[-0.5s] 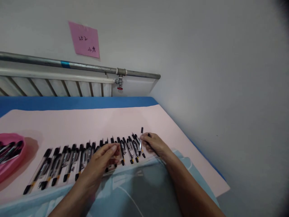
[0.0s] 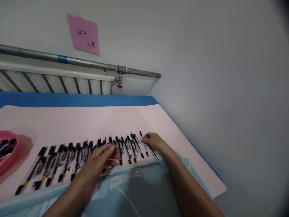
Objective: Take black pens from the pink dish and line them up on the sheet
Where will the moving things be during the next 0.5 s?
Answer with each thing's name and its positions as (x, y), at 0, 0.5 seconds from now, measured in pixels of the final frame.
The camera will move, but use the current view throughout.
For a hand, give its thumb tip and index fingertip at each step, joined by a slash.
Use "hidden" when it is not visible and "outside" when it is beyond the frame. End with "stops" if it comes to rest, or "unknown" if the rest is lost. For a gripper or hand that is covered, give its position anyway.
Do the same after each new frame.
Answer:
black pen: (153, 151) (151, 143)
right hand: (142, 139)/(144, 142) (147, 131)/(146, 132)

